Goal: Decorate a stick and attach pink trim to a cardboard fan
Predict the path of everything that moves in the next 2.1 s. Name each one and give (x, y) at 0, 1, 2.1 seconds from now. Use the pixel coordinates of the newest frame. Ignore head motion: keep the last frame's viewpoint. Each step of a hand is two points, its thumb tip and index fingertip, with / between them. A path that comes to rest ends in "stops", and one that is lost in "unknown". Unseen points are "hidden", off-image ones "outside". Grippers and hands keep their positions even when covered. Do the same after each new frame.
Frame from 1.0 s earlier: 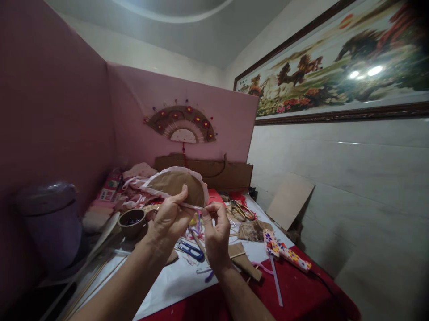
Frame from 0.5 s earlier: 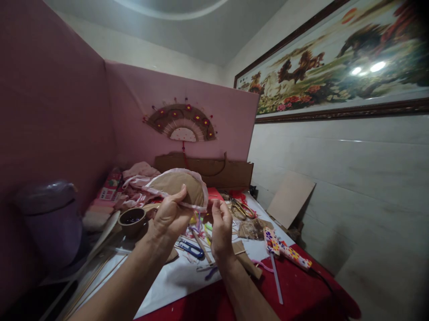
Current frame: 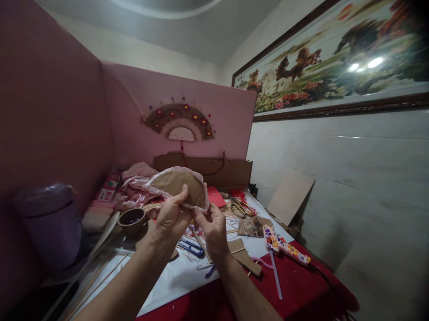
left hand: (189, 187)/(196, 177) (192, 188)/(196, 179) (183, 187)/(181, 183)
right hand: (194, 209)/(196, 208) (203, 203)/(200, 211) (208, 201)/(203, 209)

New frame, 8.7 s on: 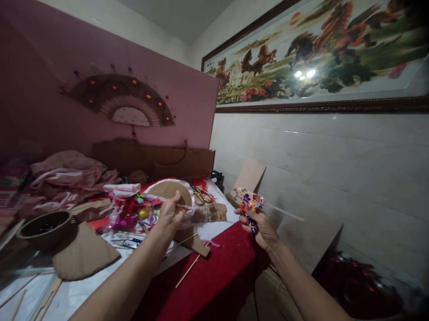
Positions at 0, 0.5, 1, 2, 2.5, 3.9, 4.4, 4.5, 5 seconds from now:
semicircular cardboard fan with pink trim: (169, 193) (139, 203) (130, 210) (133, 215) stops
floral-patterned hot glue gun: (249, 202) (220, 218) (186, 240) (184, 241) (183, 239) (184, 236) (185, 234) (186, 233) (183, 230)
left hand: (183, 192)/(178, 193) (153, 203)/(149, 199) (144, 210)/(143, 199) (150, 212)/(147, 205) (150, 213)/(145, 208) stops
right hand: (245, 206)/(243, 206) (211, 225)/(211, 245) (176, 253)/(173, 253) (175, 254)/(173, 259) (176, 251)/(173, 257) (179, 245)/(178, 257) (181, 245)/(178, 251) (181, 245)/(177, 249) (176, 239)/(165, 238)

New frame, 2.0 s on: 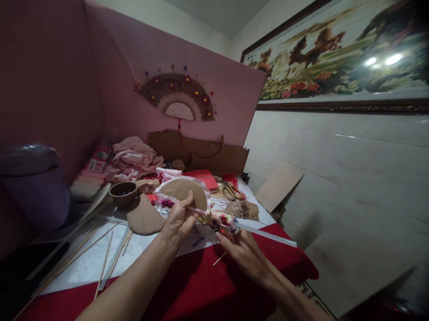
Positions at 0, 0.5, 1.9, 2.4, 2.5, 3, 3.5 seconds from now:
floral-patterned hot glue gun: (225, 225) (225, 223) (226, 220) stops
right hand: (218, 233)/(215, 238) (219, 231)/(215, 236) (222, 227)/(219, 237) (224, 227)/(219, 232) (224, 228)/(219, 230) (222, 220)/(211, 218) (222, 227)/(215, 229)

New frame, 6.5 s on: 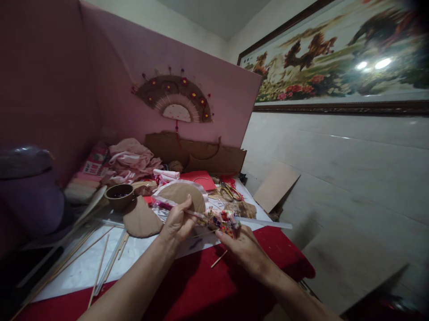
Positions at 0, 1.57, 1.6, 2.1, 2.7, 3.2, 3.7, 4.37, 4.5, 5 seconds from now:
semicircular cardboard fan with pink trim: (181, 197) (182, 197) (182, 197) (184, 197) (185, 199) (188, 200) stops
floral-patterned hot glue gun: (225, 221) (224, 216) (224, 216) (225, 211) (233, 213) (237, 214) (231, 214) (232, 217) (234, 219) (231, 226)
left hand: (193, 198)/(190, 192) (193, 200)/(192, 194) (194, 200)/(192, 195) (196, 200)/(193, 197) (194, 200)/(192, 193) (196, 201)/(194, 193) (199, 201)/(200, 195) stops
right hand: (219, 231)/(214, 240) (219, 222)/(211, 223) (218, 221)/(211, 224) (219, 218)/(215, 225) (226, 216)/(222, 224) (233, 215)/(226, 223) (225, 222)/(230, 238) (228, 231)/(221, 223) (228, 231)/(221, 220) (226, 236)/(218, 227)

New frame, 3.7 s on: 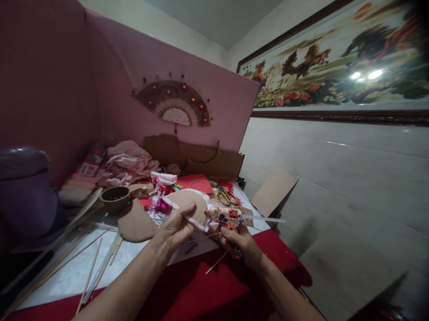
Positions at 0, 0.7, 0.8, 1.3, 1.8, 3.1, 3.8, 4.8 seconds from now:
semicircular cardboard fan with pink trim: (187, 205) (187, 207) (187, 208) (186, 206) (185, 205) (180, 201) (181, 196) (143, 192)
floral-patterned hot glue gun: (227, 219) (228, 222) (230, 224) (227, 231) (227, 231) hidden (252, 231) (252, 231)
left hand: (195, 205)/(196, 199) (195, 206)/(195, 198) (195, 206)/(195, 199) (195, 206)/(194, 199) (196, 206)/(195, 200) (191, 204)/(190, 197) (189, 197)/(186, 193) (156, 194)/(152, 192)
right hand: (221, 227)/(226, 244) (224, 237)/(217, 228) (224, 236)/(217, 225) (222, 241)/(214, 232) (222, 242)/(215, 231) unknown

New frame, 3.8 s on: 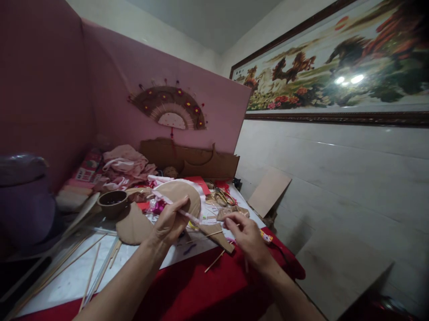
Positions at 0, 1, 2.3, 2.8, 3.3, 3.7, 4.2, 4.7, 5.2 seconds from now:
semicircular cardboard fan with pink trim: (179, 198) (142, 195) (134, 206) (143, 205) (153, 201) (159, 201) (158, 204) stops
left hand: (187, 199)/(184, 194) (154, 197)/(150, 195) unknown
right hand: (228, 219)/(222, 220) (164, 214)/(168, 220) (164, 233)/(162, 214) (169, 217)/(168, 227) (181, 213)/(176, 222) (181, 213)/(179, 224) (185, 211)/(180, 231) (186, 212)/(177, 231) (192, 207)/(183, 222)

